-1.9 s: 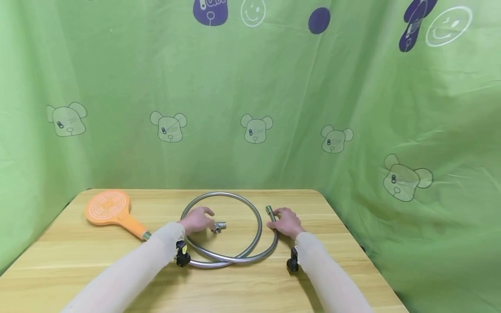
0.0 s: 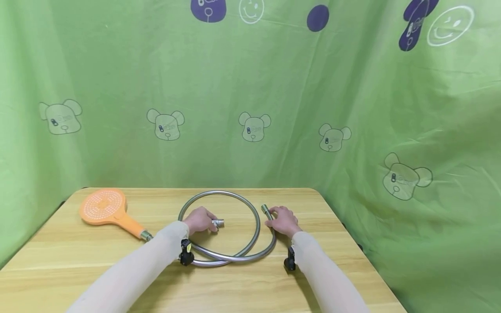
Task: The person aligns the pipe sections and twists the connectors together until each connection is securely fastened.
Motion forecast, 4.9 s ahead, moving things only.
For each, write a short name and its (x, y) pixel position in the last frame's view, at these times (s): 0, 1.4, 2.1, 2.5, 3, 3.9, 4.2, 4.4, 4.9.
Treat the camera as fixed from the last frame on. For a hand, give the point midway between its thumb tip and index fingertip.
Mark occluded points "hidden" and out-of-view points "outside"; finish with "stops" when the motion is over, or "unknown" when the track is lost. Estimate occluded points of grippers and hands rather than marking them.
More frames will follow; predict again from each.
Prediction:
small chrome valve connector: (218, 223) (216, 221) (214, 220) (215, 215) (215, 212) (215, 208) stops
left hand: (230, 225) (229, 222) (227, 221) (229, 217) (228, 214) (228, 210) (227, 208) stops
right hand: (280, 215) (282, 215) (280, 209) (275, 204) (267, 201) (254, 199) (250, 199) (247, 199) (244, 201)

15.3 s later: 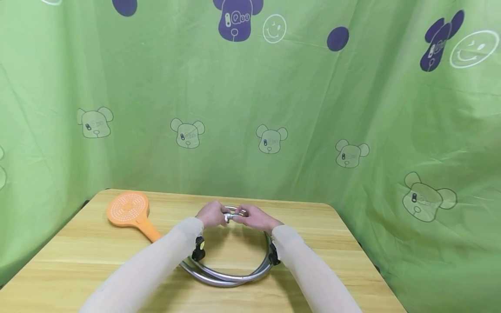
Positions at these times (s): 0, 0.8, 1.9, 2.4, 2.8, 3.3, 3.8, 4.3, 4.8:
small chrome valve connector: (227, 217) (227, 216) (228, 216) (227, 213) (229, 209) (235, 204) (245, 202) (255, 204) (260, 208)
left hand: (242, 219) (241, 219) (241, 218) (241, 214) (242, 209) (241, 207) (239, 209) (235, 210) (232, 212)
right hand: (248, 217) (248, 218) (249, 218) (249, 216) (251, 213) (257, 209) (266, 209) (274, 212) (279, 216)

